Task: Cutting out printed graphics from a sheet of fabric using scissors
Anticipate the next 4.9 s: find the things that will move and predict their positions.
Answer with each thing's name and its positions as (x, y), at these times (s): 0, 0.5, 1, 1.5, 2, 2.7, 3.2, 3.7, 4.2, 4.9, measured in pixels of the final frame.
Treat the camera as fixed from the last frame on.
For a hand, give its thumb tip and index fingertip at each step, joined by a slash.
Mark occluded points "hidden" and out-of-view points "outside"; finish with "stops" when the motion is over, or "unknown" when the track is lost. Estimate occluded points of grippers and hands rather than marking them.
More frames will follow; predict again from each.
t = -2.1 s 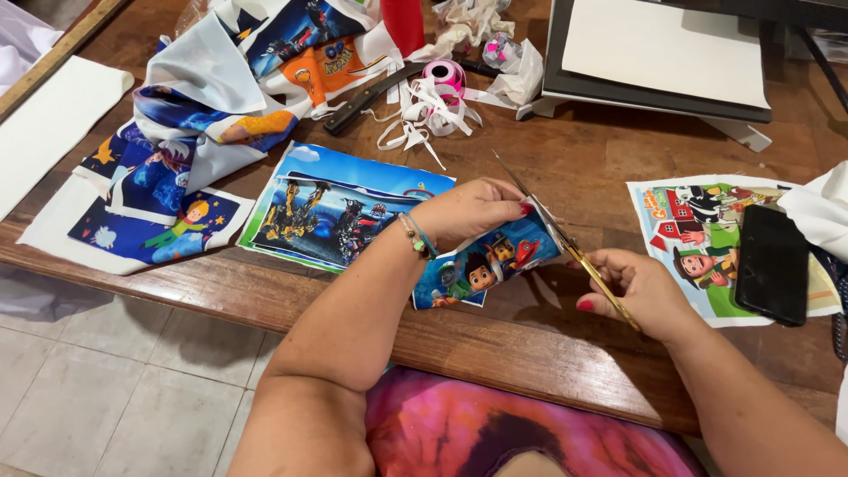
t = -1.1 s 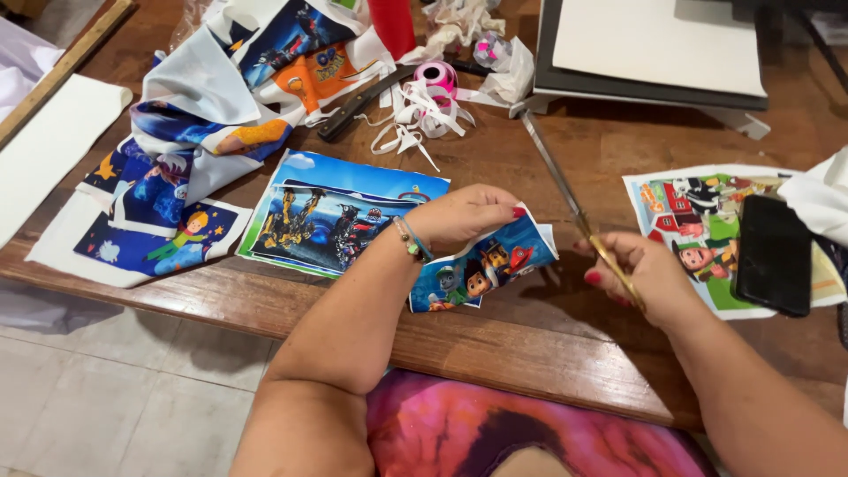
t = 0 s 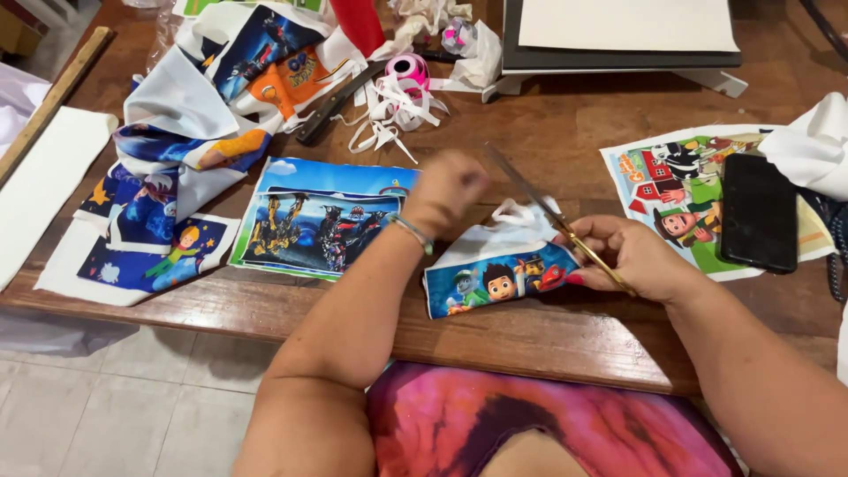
gold-handled scissors: (562, 227) (575, 223) (565, 210) (605, 209) (623, 178) (668, 147) (611, 175) (622, 173) (593, 192) (583, 189)
blue Paw Patrol fabric print: (498, 276) (513, 285) (505, 250) (538, 255) (536, 249) (559, 238) (550, 240) (553, 249) (546, 270) (546, 249)
left hand: (485, 185)/(483, 184) (527, 254)/(528, 245) (497, 200)/(493, 159) (519, 262)/(528, 237) (518, 259)/(536, 218) (503, 247)/(503, 245) (516, 202)/(524, 197) (543, 232)/(534, 214) (524, 200)/(533, 216) (569, 225)/(566, 213)
right hand: (570, 280)/(564, 241) (578, 274)/(573, 228) (571, 260)/(572, 213) (598, 268)/(603, 215) (605, 235)/(615, 192) (632, 212)/(660, 174) (587, 242)/(601, 200) (577, 249)/(589, 201) (572, 255)/(587, 208) (565, 248)/(580, 205)

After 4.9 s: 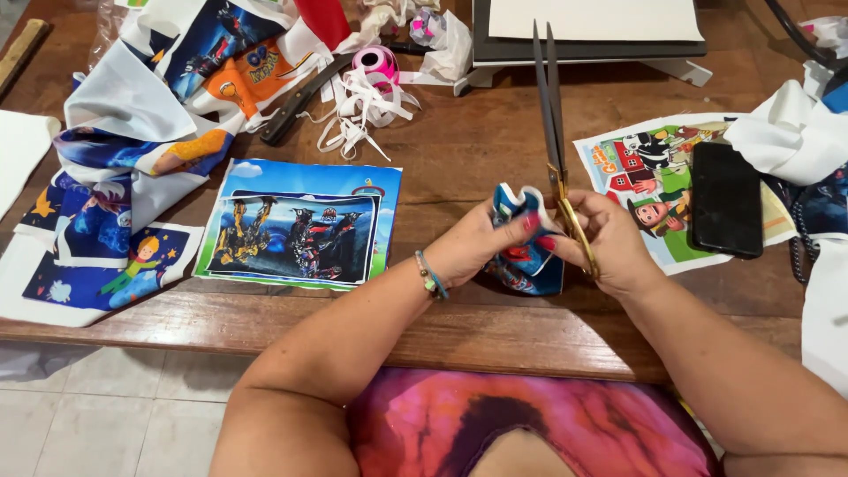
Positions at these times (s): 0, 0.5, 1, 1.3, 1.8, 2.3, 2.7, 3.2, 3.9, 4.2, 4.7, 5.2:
gold-handled scissors: (558, 183) (571, 176) (544, 216) (537, 217) (537, 215) (537, 214) (542, 215) (533, 214) stops
blue Paw Patrol fabric print: (525, 245) (480, 225) (452, 207) (454, 210) (455, 206) (449, 202) (437, 197) (449, 203) (450, 200) (454, 202) (461, 208) (444, 209)
left hand: (547, 221)/(543, 208) (503, 213)/(497, 198) (469, 180)/(466, 168) (477, 183)/(478, 176) (473, 182)/(480, 162) (469, 176)/(470, 163) (451, 168)/(446, 157) (466, 182)/(460, 161) (468, 177)/(462, 156) (473, 184)/(468, 163) (482, 190)/(476, 169) (450, 161)/(451, 154)
right hand: (543, 243)/(556, 199) (562, 236)/(566, 192) (559, 265)/(552, 222) (554, 268)/(547, 226) (554, 268)/(546, 231) (555, 268)/(544, 231) (558, 269)/(547, 232) (543, 272)/(541, 227) (545, 269)/(545, 231) stops

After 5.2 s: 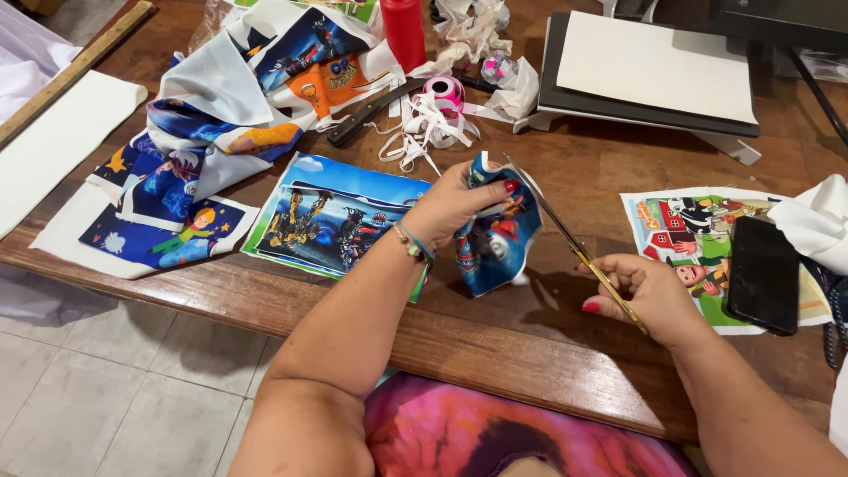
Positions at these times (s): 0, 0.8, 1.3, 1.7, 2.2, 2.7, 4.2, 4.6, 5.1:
blue Paw Patrol fabric print: (498, 231) (495, 245) (496, 244) (492, 248) (493, 257) (492, 255) (492, 248) (497, 258) (497, 259)
left hand: (514, 188)/(514, 182) (518, 202)/(520, 199) (516, 197)/(518, 195) (517, 193)/(520, 192) (527, 205)/(528, 210) (526, 203)/(528, 205) (520, 196)/(513, 190) (529, 210)/(522, 201) (530, 205)/(526, 198)

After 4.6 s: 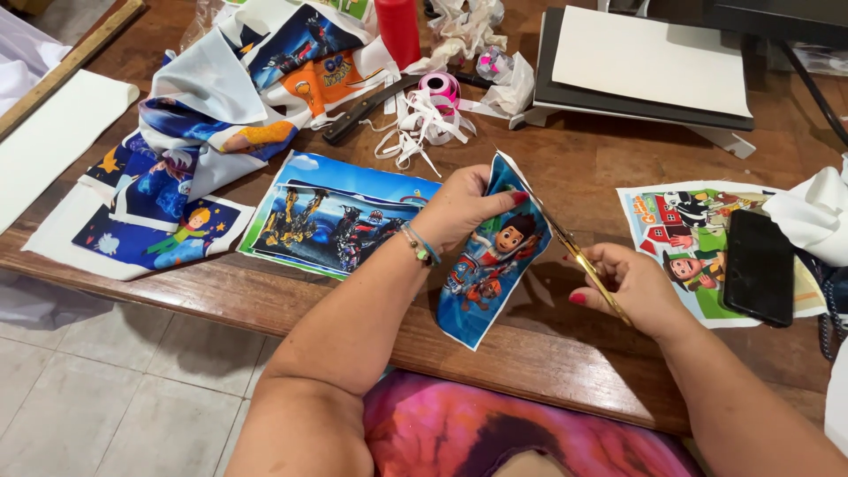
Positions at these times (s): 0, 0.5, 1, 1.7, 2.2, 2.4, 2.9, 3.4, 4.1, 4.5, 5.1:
blue Paw Patrol fabric print: (494, 254) (494, 255) (498, 263) (500, 263) (494, 266) (491, 268) (492, 269) (490, 271) stops
left hand: (526, 206)/(519, 197) (526, 201)/(522, 193) (534, 207)/(529, 203) (536, 209)/(532, 206) (521, 190)/(520, 187) (523, 200)/(523, 198) (528, 203)/(528, 203) (528, 211)/(527, 211) (523, 202)/(519, 216) (517, 202)/(517, 218) (519, 207)/(506, 226)

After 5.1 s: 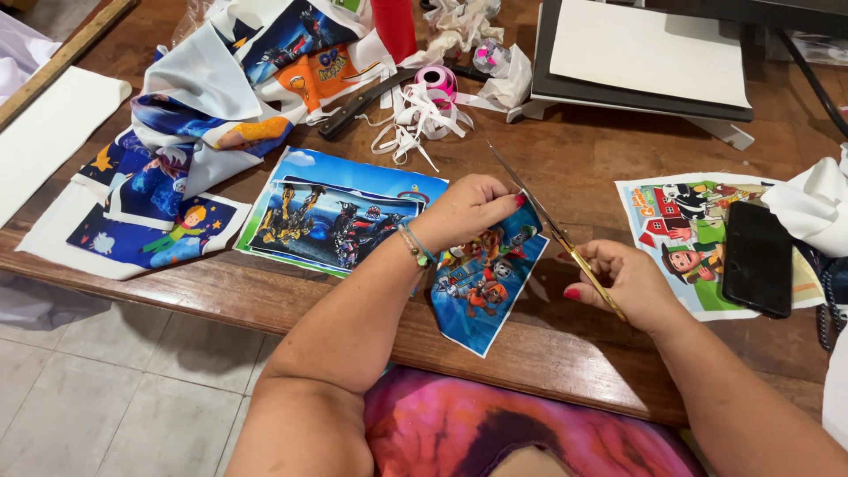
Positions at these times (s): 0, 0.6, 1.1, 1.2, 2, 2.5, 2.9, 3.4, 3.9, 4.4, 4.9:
gold-handled scissors: (563, 240) (571, 236) (618, 197) (621, 196) (622, 207) (620, 203) (613, 208) (612, 206) (616, 207) (616, 208) (623, 200)
blue Paw Patrol fabric print: (488, 272) (486, 276) (484, 288) (482, 288) (476, 286) (483, 288) (365, 236) (340, 221) (358, 229) (353, 223) (350, 211)
left hand: (515, 202)/(502, 221) (516, 207)/(512, 222) (514, 241)/(519, 228) (519, 238)/(515, 233) (487, 266)/(463, 222) (474, 245)/(485, 235) (324, 198)/(328, 207) (299, 187)/(291, 153) (352, 181)/(351, 182) (379, 192)/(357, 156) (360, 204)/(339, 166)
right hand: (565, 294)/(570, 254) (570, 288)/(576, 252) (604, 243)/(612, 219) (607, 244)/(616, 219) (609, 246)/(619, 215) (615, 245)/(629, 212) (606, 247)/(620, 213) (607, 244)/(624, 215) (612, 246)/(623, 215) (611, 247)/(621, 216) (618, 243)/(630, 214)

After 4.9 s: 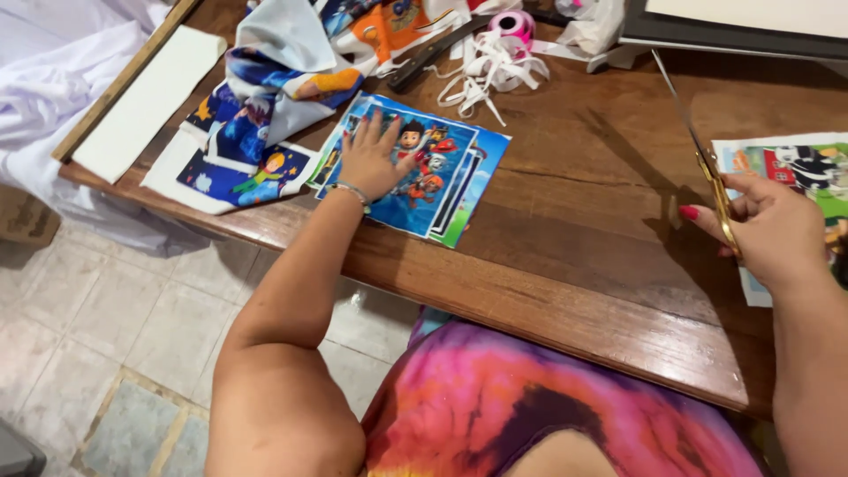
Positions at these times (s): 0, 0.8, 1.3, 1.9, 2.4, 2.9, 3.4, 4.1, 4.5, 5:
gold-handled scissors: (708, 162) outside (833, 125) outside outside outside outside (847, 463) (805, 455) (781, 469)
fabric sheet with farm and Transformers prints: (802, 172) (802, 172) outside (795, 192) (692, 211) (696, 240) (699, 236) (691, 228) (691, 226) (696, 223)
left hand: (417, 157)/(400, 118) (459, 140)/(440, 93) (744, 182)/(717, 153) (723, 144)/(728, 135) (559, 161)/(576, 139) (570, 332)/(605, 289) (563, 279)/(558, 196) (542, 288)/(546, 197) (540, 289)/(543, 198) (541, 288)/(539, 197)
right hand: (694, 210)/(714, 179) outside (780, 165)/(827, 141) (799, 162)/outside outside outside/(807, 331) outside outside outside/(835, 469) outside

